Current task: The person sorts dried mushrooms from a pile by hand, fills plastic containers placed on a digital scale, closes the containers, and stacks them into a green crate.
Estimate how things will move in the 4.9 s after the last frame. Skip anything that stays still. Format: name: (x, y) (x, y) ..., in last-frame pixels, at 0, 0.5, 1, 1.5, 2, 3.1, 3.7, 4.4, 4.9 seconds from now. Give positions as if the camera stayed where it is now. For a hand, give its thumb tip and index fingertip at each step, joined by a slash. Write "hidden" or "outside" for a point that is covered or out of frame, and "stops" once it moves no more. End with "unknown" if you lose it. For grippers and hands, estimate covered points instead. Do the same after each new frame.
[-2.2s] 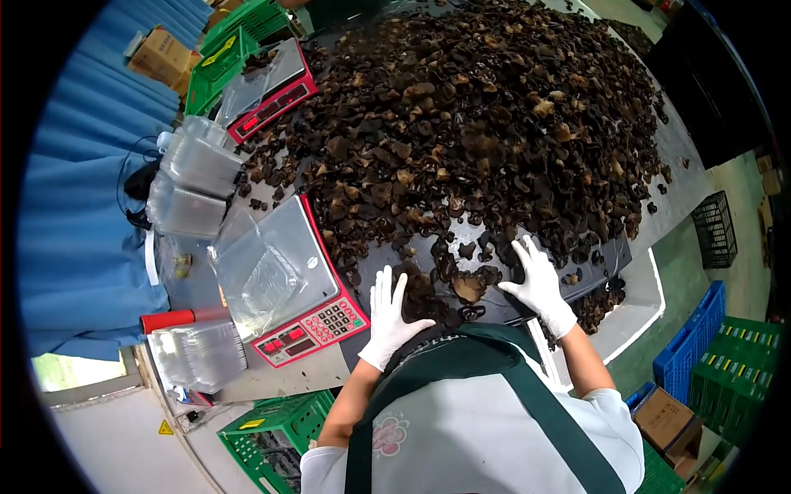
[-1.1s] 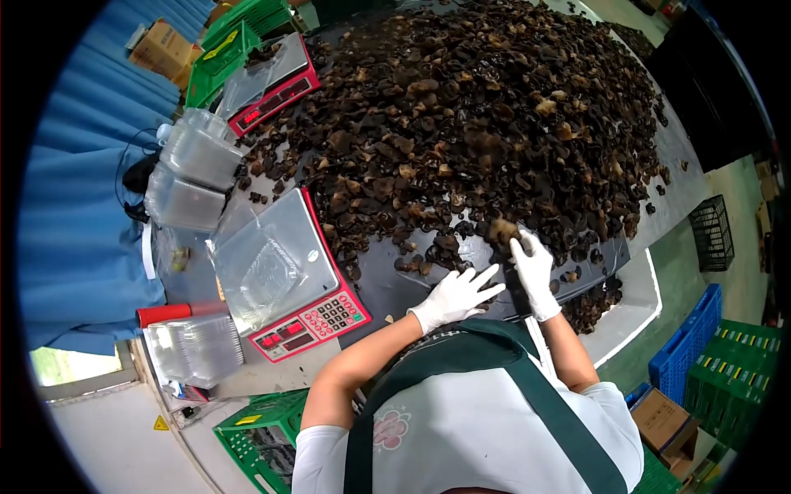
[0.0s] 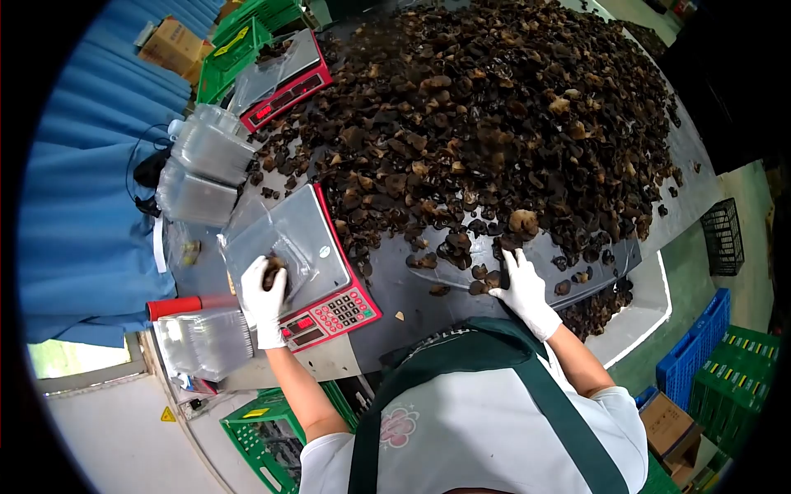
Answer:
large tan mushroom piece: (524, 224) (524, 224) (524, 224) (524, 224) (524, 224) (524, 224) (524, 224) (515, 228) (497, 229)
handful of dark mushrooms: hidden hidden hidden (461, 274) (471, 272) (276, 267) (277, 274) stops
left hand: (282, 272)/(266, 260) (430, 288)/(409, 244) (458, 285)/(443, 238) (467, 300)/(456, 246) (481, 281)/(487, 255) (281, 262)/(262, 250) (470, 302)/(463, 253) (459, 297)/(466, 284) (435, 235)/(453, 233)
right hand: (492, 295)/(506, 248) (446, 272)/(447, 228) (450, 271)/(450, 250) (497, 280)/(509, 246) (498, 267)/(508, 243) (466, 260)/(469, 235) (493, 285)/(497, 245) (513, 241)/(529, 213) (495, 238)/(486, 229)

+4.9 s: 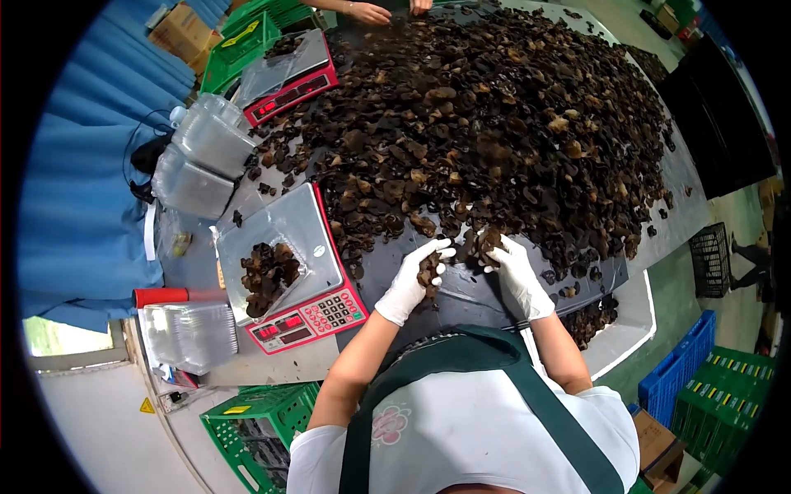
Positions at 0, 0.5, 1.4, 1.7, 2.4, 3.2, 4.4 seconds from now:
large tan mushroom piece: (491, 240) (432, 250) (262, 254) (262, 254) (262, 254) (267, 248) (280, 242)
handful of dark mushrooms: (431, 268) (423, 266) (227, 284) (209, 293) (242, 280) (219, 319) (214, 318)
left hand: (430, 242)/(447, 242) (414, 245)/(428, 236) (224, 273)/(220, 263) (200, 283)/(199, 271) (239, 282)/(239, 267) (205, 306)/(205, 293) (201, 305)/(203, 293)
right hand: (488, 248)/(479, 240) (458, 258)/(452, 231) (470, 258)/(464, 235) (462, 256)/(457, 234) (413, 262)/(410, 240) (268, 251)/(269, 235) (287, 211)/(274, 226)

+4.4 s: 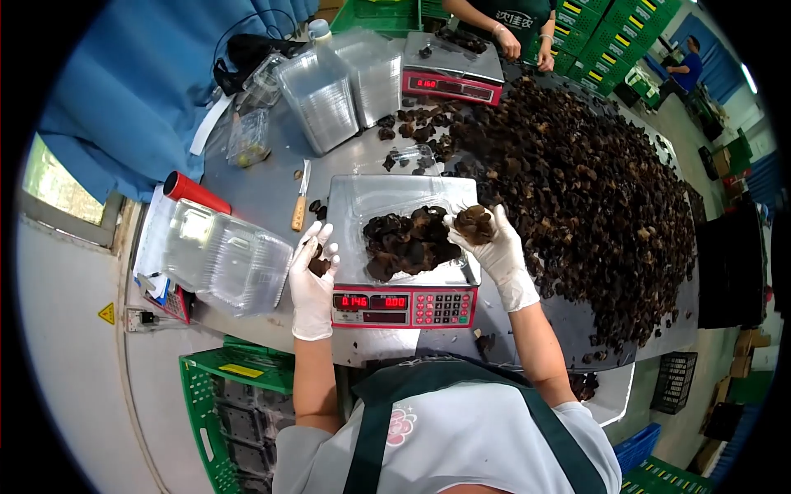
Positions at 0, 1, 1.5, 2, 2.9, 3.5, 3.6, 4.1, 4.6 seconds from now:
handful of dark mushrooms: (319, 262) (422, 238) hidden hidden hidden hidden hidden hidden hidden
left hand: (310, 239)/(316, 226) (436, 245)/(439, 223) (339, 233)/(338, 215) (328, 241)/(328, 227) (334, 222)/(332, 209) (334, 228)/(333, 216) (333, 230)/(330, 218) (347, 230)/(345, 217) (339, 195)/(329, 183)
right hand: (502, 203)/(466, 205) (593, 315)/(600, 310) (514, 269)/(517, 262) (461, 237)/(465, 215) (496, 253)/(502, 245) (480, 258)/(487, 247) (484, 251)/(489, 245) (432, 255)/(438, 218) (484, 242)/(487, 224)

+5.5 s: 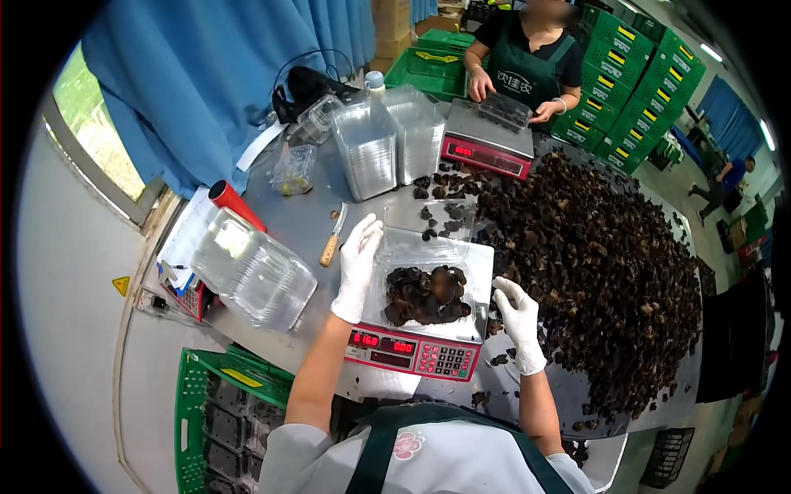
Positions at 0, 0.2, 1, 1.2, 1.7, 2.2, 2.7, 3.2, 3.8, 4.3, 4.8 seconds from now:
clear plastic clamshell container: (428, 284) (425, 286) (428, 293) (431, 300) (427, 299) (443, 290) (423, 286) (419, 285) (437, 285) stops
left hand: (376, 231)/(371, 216) (378, 256)/(376, 241) (389, 324)/(387, 316) (391, 330)/(387, 322) (415, 328)/(399, 276) (440, 321)/(433, 280) (368, 235)/(359, 220) (434, 318)/(431, 296) (429, 312)/(425, 291) (368, 293)/(369, 278) (334, 301)/(335, 292)
right hand: (496, 292)/(498, 279) (496, 289)/(497, 277) (470, 319)/(470, 317) (471, 324)/(473, 321) (468, 329)/(473, 304) (471, 313)/(483, 289) (484, 291)/(494, 279) (423, 268)/(430, 261) (526, 333)/(526, 334) (530, 400)/(541, 395) (505, 360)/(502, 354)

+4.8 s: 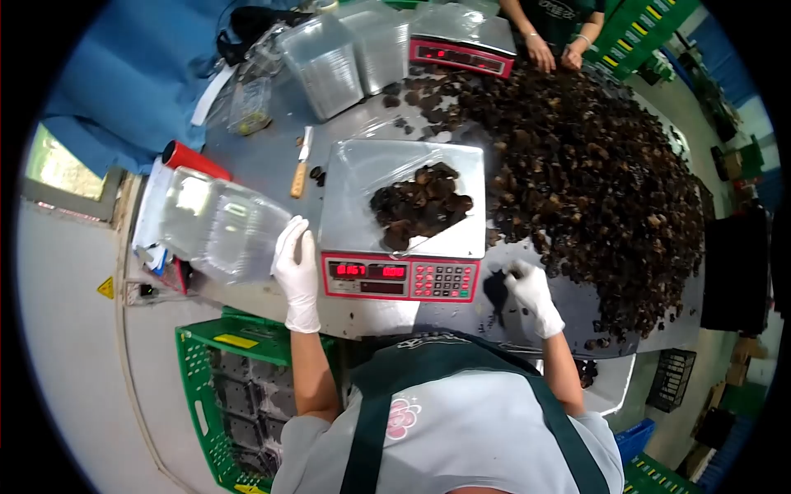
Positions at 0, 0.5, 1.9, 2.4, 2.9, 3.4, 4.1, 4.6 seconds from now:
clear plastic clamshell container: (418, 199) (418, 199) (418, 199) (415, 196) (422, 200) (427, 214) (337, 359) (260, 395)
left hand: (306, 235)/(304, 224) (324, 232)/(324, 220) (336, 204)/(328, 190) (329, 157)/(330, 143) (393, 251)/(386, 243) (384, 269)/(378, 263) (286, 381)/(262, 376) (244, 432)/(244, 409)
right hand: (509, 276)/(505, 269) (498, 234)/(502, 232) (513, 185)/(513, 175) (521, 200)/(518, 191) (480, 210)/(477, 207) (476, 241)/(476, 234) (342, 327)/(339, 337) (317, 406)/(303, 401)

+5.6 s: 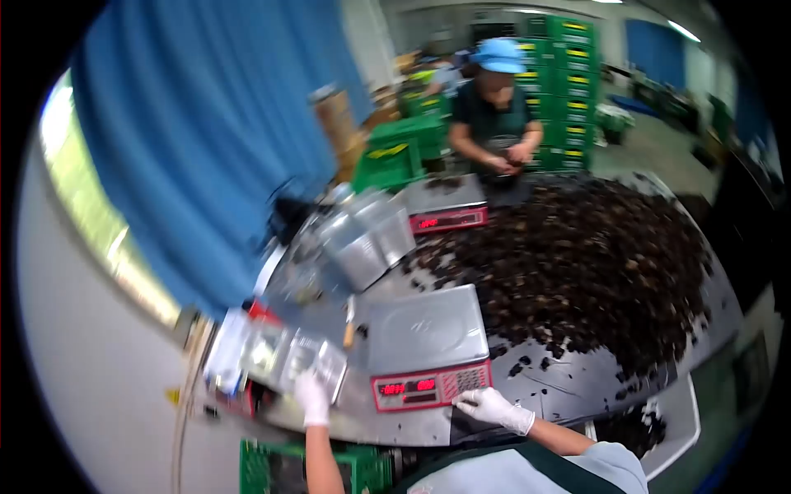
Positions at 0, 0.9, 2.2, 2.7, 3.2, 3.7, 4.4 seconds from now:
clear plastic clamshell container: (309, 363) (434, 335) (452, 326) stops
left hand: (316, 374)/(318, 373) (439, 368)/(425, 359) (551, 320)/(548, 299) (555, 309)/(545, 288) (549, 379)/(556, 356) (560, 363)/(554, 340) (567, 396)/(578, 359)
right hand: (457, 405)/(456, 400) (540, 401)/(535, 400) (562, 340)/(567, 316) (563, 308)/(572, 296) (575, 377)/(575, 369) (563, 349)/(570, 330) (581, 394)/(597, 356)

